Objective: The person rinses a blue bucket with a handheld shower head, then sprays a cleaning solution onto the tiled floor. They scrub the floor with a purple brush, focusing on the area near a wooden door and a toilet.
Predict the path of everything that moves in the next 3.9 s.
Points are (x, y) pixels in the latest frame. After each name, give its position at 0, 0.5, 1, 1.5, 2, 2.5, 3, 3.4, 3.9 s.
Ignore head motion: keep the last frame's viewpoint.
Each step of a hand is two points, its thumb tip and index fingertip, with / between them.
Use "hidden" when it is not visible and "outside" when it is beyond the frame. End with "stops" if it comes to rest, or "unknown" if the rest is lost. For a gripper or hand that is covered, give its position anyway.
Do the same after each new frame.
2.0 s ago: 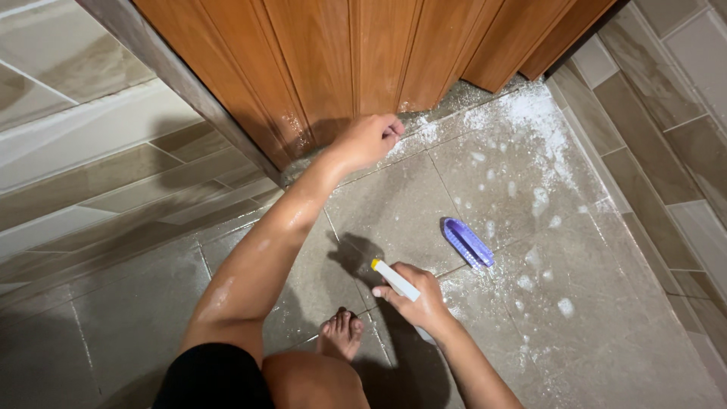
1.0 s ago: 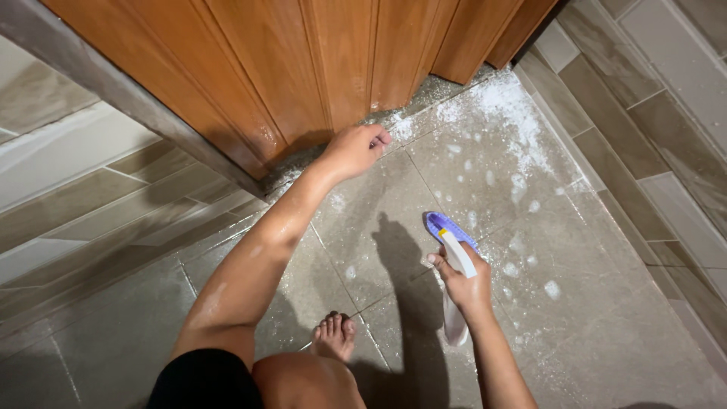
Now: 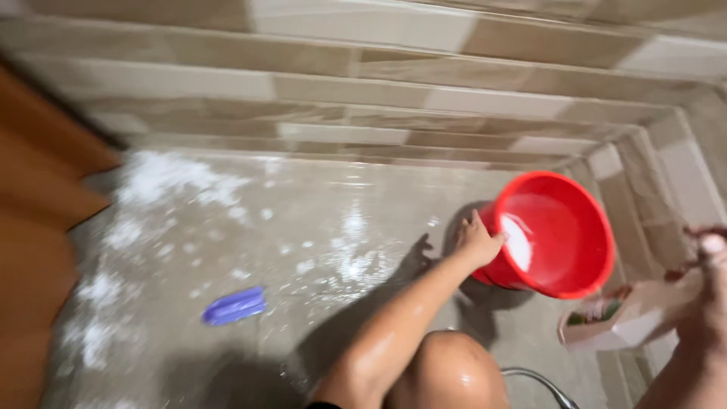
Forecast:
white spray bottle with yellow nozzle: (647, 309) (593, 333) (568, 311) (499, 292) (450, 267) (567, 378) outside (543, 385) (544, 391)
red plastic bucket: (543, 236) (522, 241) (404, 260) (372, 280) (359, 289) (358, 287) (353, 288) (359, 288) (368, 284)
left hand: (503, 236)/(469, 208) (446, 240)/(440, 214) (314, 265)/(310, 232) (289, 293)/(283, 257) (287, 308)/(278, 268) (275, 310)/(265, 272) (267, 313)/(257, 276) (272, 308)/(261, 278) (302, 252)/(307, 222)
right hand: (693, 247)/(691, 245) (608, 289)/(618, 285) (577, 270)/(584, 271) (486, 251)/(490, 249) (423, 236)/(431, 227) (580, 329)/(586, 335) (571, 379)/(574, 378) (537, 339)/(542, 338) (535, 342)/(541, 341)

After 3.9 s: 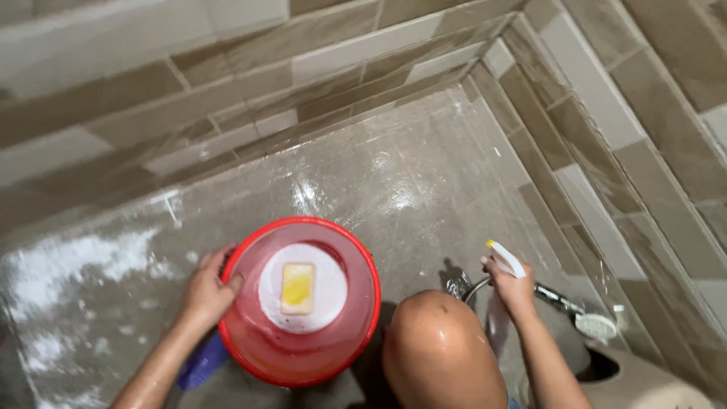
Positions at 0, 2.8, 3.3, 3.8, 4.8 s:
white spray bottle with yellow nozzle: (501, 298) outside outside outside (474, 293)
red plastic bucket: (300, 300) (351, 298) (351, 298) (351, 298) (300, 306)
right hand: (482, 260)/(488, 255) outside outside outside (451, 249)/(454, 243)

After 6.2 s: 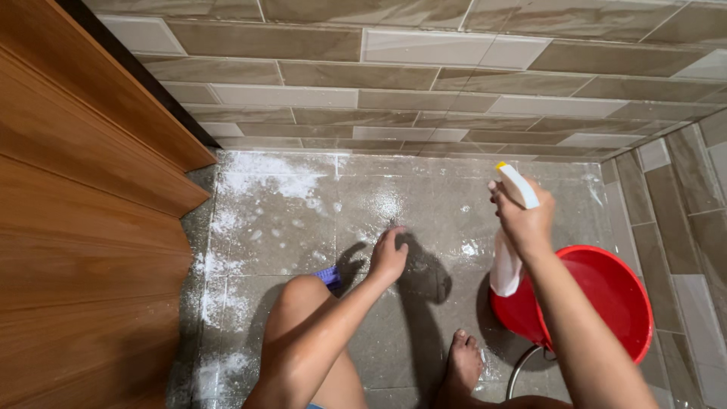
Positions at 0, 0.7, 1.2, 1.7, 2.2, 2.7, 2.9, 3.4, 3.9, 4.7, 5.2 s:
white spray bottle with yellow nozzle: (510, 233) (487, 241) (471, 245) (455, 244) (384, 240) (421, 221) (534, 224) outside outside outside hidden
purple scrub brush: (326, 276) (326, 276) (326, 276) (326, 276) (326, 276) (326, 276) (326, 276) (326, 276) (326, 276) (326, 276) (307, 285)
left hand: (405, 245)/(399, 230) (398, 262)/(396, 248) (397, 266)/(396, 252) (380, 252)/(379, 237) (352, 233)/(348, 218) (393, 233)/(388, 215) (509, 249)/(511, 216) (594, 334)/(615, 318) (549, 319)/(567, 299) (486, 268)/(500, 252) (290, 233)/(296, 218)
right hand: (491, 186)/(498, 185) (470, 198)/(479, 195) (451, 207)/(461, 205) (450, 199)/(456, 200) (365, 211)/(372, 209) (413, 194)/(414, 185) (524, 199)/(522, 188) outside outside (555, 292)/(555, 271) (334, 277)/(315, 265)

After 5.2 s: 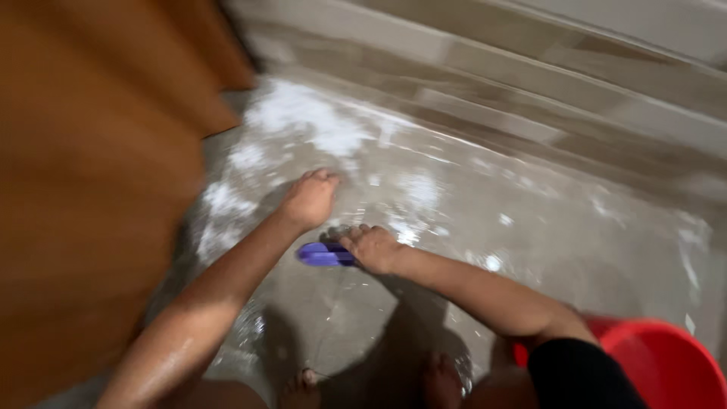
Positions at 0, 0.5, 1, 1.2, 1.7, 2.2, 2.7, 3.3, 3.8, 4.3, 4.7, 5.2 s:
purple scrub brush: (326, 254) (285, 228) (245, 198) (258, 183) (274, 126) (272, 142) (374, 119) (420, 134) (481, 156) (319, 170) (283, 161) (286, 82)
left hand: (327, 196)/(337, 181) (241, 245)/(242, 235) (201, 236)/(201, 220) (208, 231)/(208, 214) (220, 221)/(215, 203) (222, 220)/(215, 204) (219, 220)/(214, 204) (214, 209)/(209, 206) (215, 217)/(210, 204) (218, 216)/(215, 206) stops
right hand: (359, 257)/(342, 238) (291, 256)/(275, 229) (240, 213)/(244, 201) (251, 194)/(254, 184) (273, 136)/(282, 132) (274, 163)/(265, 142) (358, 136)/(366, 121) (396, 142)/(403, 136) (453, 160)/(462, 155) (336, 155)/(336, 143) (283, 160)/(279, 148) (283, 98)/(276, 81)

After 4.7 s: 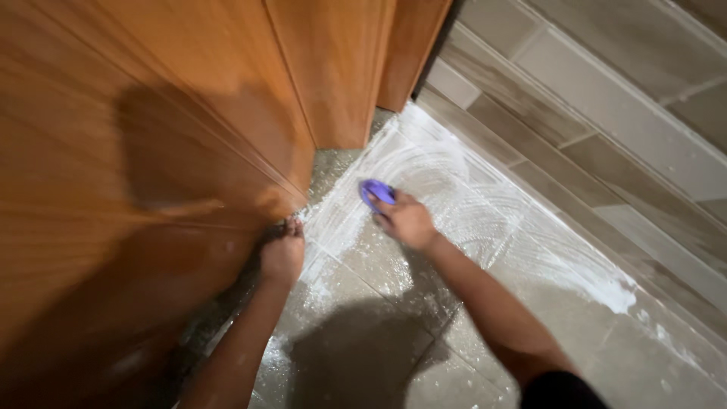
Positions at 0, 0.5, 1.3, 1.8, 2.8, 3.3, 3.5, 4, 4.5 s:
purple scrub brush: (378, 194) (415, 111) (365, 171) (336, 239) (321, 238) (369, 172) (321, 230) (400, 152) (431, 129)
right hand: (386, 199)/(385, 183) (413, 132)/(411, 110) (368, 192)/(371, 171) (349, 228)/(350, 215) (330, 248)/(338, 232) (367, 191)/(377, 188) (329, 252)/(328, 241) (397, 172)/(409, 169) (418, 149)/(425, 127)

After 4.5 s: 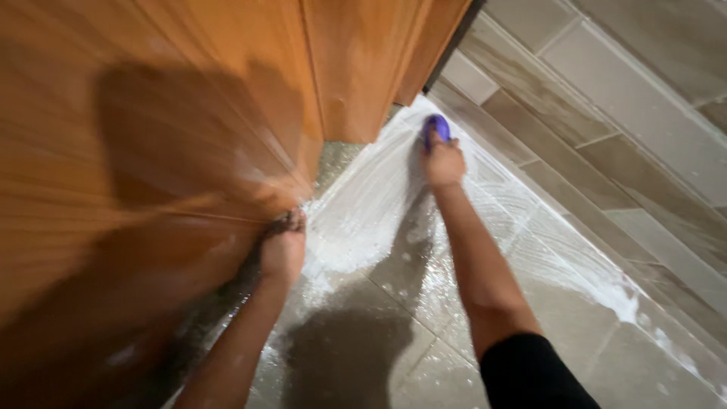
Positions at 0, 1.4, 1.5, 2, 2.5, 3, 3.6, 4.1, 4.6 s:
purple scrub brush: (436, 131) (605, 286) (625, 298) (658, 275) (650, 274) (560, 246) (441, 194) (354, 229) (432, 196)
left hand: (295, 229)/(298, 214) (285, 222)/(281, 220) (287, 220)/(283, 215) (329, 282)/(333, 253) (353, 313)/(356, 280) (360, 372)/(346, 316) (337, 374)/(337, 330) outside/(316, 373) outside/(310, 386)
right hand: (423, 150)/(431, 128) (582, 281)/(596, 277) (616, 276)/(615, 275) (696, 294)/(673, 278) (694, 281)/(677, 278) (551, 252)/(568, 239) (421, 227)/(429, 211) (355, 254)/(352, 241) (402, 204)/(406, 191)

